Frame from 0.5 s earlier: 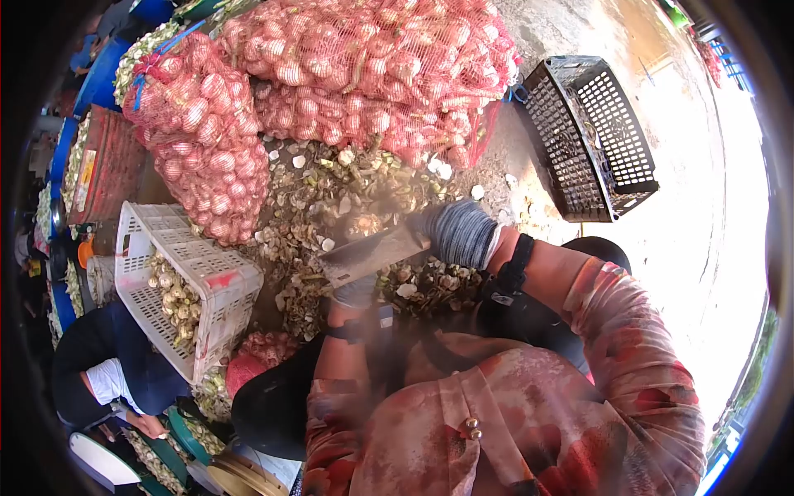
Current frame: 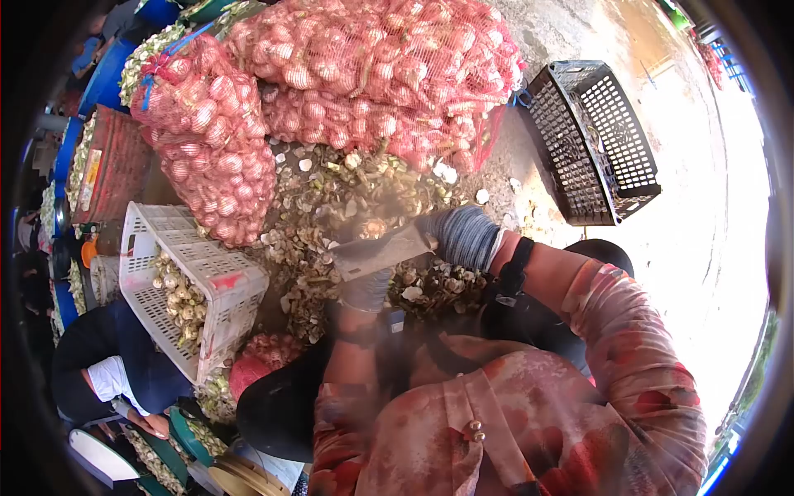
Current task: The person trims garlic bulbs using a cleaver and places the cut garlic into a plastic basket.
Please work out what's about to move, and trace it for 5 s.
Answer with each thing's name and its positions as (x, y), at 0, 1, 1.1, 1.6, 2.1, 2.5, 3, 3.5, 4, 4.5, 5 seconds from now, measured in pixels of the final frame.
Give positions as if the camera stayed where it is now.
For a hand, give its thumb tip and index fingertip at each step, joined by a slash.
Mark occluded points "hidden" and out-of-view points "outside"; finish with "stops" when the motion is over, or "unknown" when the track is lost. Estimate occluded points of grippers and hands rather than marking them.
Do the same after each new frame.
metal cleaver: (386, 250) (384, 207) (375, 210) (402, 147) (403, 172) (383, 248) (447, 171) (408, 153) (406, 207) (413, 142) (383, 242)
garlic bulb: hidden hidden hidden (368, 214) (376, 213) (365, 217) (286, 230) (217, 264) (163, 296) stops
garlic bulb: hidden hidden hidden hidden hidden hidden hidden hidden (368, 203) (389, 211) (366, 215)
left hand: (392, 238)/(379, 217) (363, 212)/(358, 203) (376, 214)/(374, 202) (398, 203)/(382, 190) (401, 203)/(397, 188) (390, 226)/(371, 202) (300, 223)/(293, 207) (362, 199)/(357, 196) (374, 214)/(368, 200) (389, 209)/(391, 195) (371, 225)/(369, 207)
right hand: (439, 247)/(422, 230) (429, 222)/(427, 214) (427, 222)/(424, 211) (409, 206)/(416, 201) (425, 216)/(428, 211) (445, 243)/(433, 230) (475, 186)/(476, 185) (443, 183)/(454, 173) (450, 219)/(450, 215) (411, 210)/(413, 206) (445, 236)/(427, 221)

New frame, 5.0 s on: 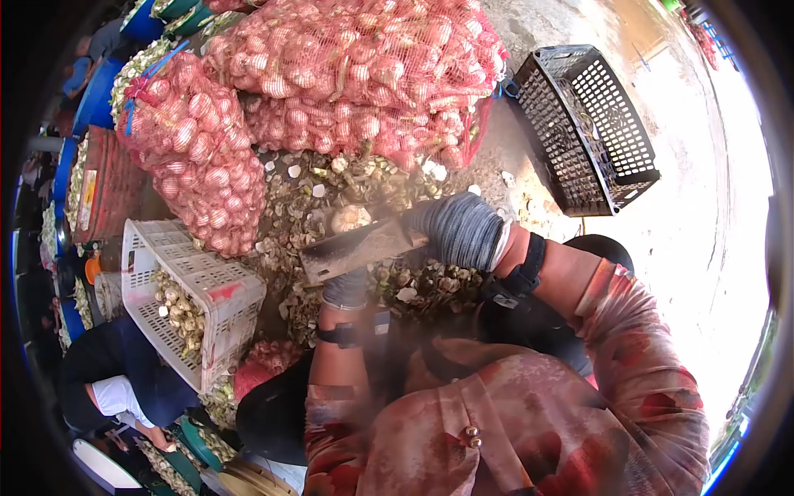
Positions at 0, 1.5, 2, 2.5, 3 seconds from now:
metal cleaver: (362, 250) (379, 181) (387, 162) (369, 189) (368, 254)
garlic bulb: hidden (342, 199) (365, 209) (357, 216) (360, 222)
left hand: (355, 231)/(353, 213) (330, 183)/(332, 180) (385, 221)/(374, 206) (373, 221)/(378, 201) (378, 242)/(372, 225)
right hand: (426, 240)/(405, 226) (419, 202)/(427, 192) (404, 203)/(415, 196) (409, 226)/(411, 216) (425, 243)/(416, 231)

